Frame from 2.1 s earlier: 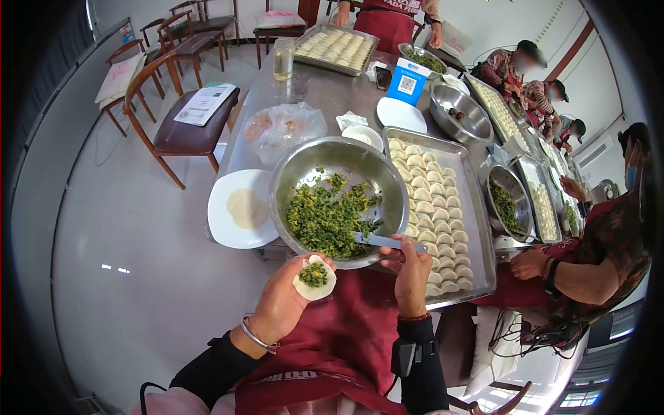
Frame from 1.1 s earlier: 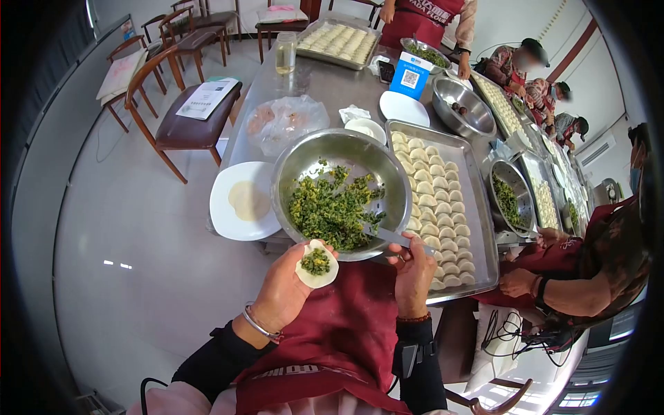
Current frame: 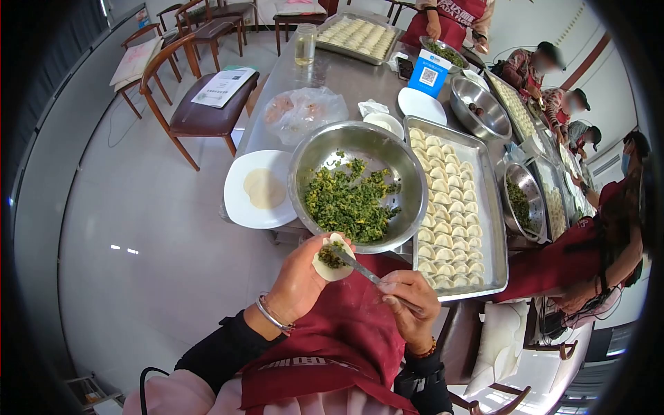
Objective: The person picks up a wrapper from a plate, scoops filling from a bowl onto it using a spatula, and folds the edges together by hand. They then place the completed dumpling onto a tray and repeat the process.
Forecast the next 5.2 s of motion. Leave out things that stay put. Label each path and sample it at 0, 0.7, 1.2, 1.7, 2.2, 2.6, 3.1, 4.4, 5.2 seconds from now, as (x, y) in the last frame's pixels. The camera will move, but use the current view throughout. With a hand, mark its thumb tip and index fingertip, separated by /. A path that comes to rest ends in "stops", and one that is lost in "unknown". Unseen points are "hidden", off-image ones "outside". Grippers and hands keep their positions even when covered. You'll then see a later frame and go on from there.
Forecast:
dumpling wrapper with green filling: (333, 258) (334, 264) (338, 269) (341, 269) (344, 274) (352, 284) (355, 295) (373, 308) (371, 314)
flat metal spatula: (371, 276) (373, 282) (376, 275) (392, 235) (386, 244) stops
left hand: (320, 237)/(341, 237) (321, 244)/(342, 240) (325, 249)/(346, 247) (329, 251)/(349, 246) (338, 258)/(354, 252) (346, 268)/(365, 270) (367, 304)/(372, 285) (379, 316)/(387, 290) (377, 322)/(386, 292)
right hand: (380, 297)/(382, 286) (377, 300)/(379, 289) (405, 269)/(391, 267) (402, 239)/(399, 233) (365, 298)/(363, 283) (358, 298)/(362, 289) (366, 295)/(373, 288) (380, 309)/(393, 297) (377, 315)/(393, 306)

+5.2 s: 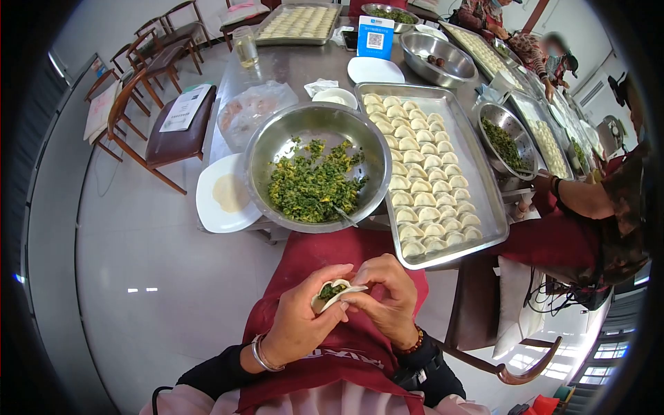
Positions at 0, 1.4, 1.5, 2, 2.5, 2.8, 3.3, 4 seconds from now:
right hand: (342, 294)/(356, 282) (345, 302)/(351, 292) (344, 304)/(352, 292) (341, 304)/(350, 292) (342, 304)/(353, 292) (338, 304)/(346, 292) stops

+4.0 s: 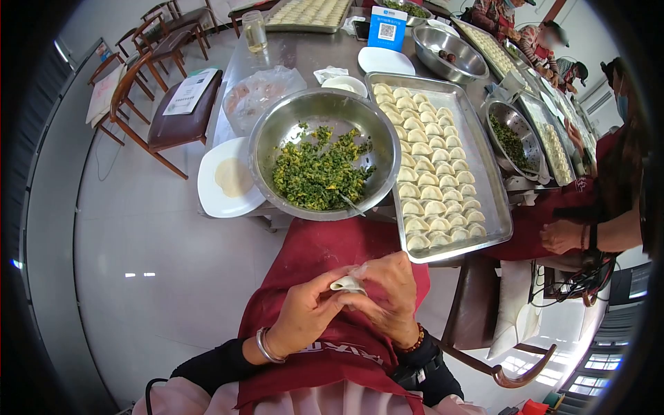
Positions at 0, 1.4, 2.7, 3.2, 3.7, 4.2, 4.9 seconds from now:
dumpling wrapper with green filling: (347, 285) (348, 299) (347, 286) (351, 283) (344, 284) (344, 287) (350, 280)
left hand: (348, 295)/(350, 264) (349, 299)/(355, 287) (351, 293)/(357, 276) (350, 289)/(352, 270) (352, 290)/(353, 272) (351, 290)/(358, 275) (342, 283)/(356, 266)
right hand: (343, 291)/(353, 280) (343, 292)/(344, 283) (343, 290)/(340, 274) (344, 287)/(344, 270) (344, 289)/(343, 266) (344, 288)/(344, 266) (347, 284)/(349, 259)

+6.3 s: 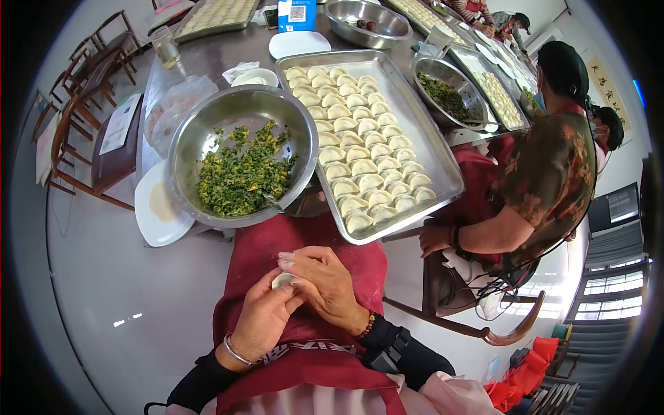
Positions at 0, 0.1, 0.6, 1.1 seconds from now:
dumpling wrapper with green filling: (284, 281) (285, 281) (293, 289) (303, 279)
left hand: (288, 286)/(297, 265) (288, 286)/(297, 266) (303, 292)/(308, 275) (304, 285)/(310, 275)
right hand: (292, 282)/(286, 261) (293, 282)/(287, 261) (299, 286)/(298, 277) (302, 277)/(298, 265)

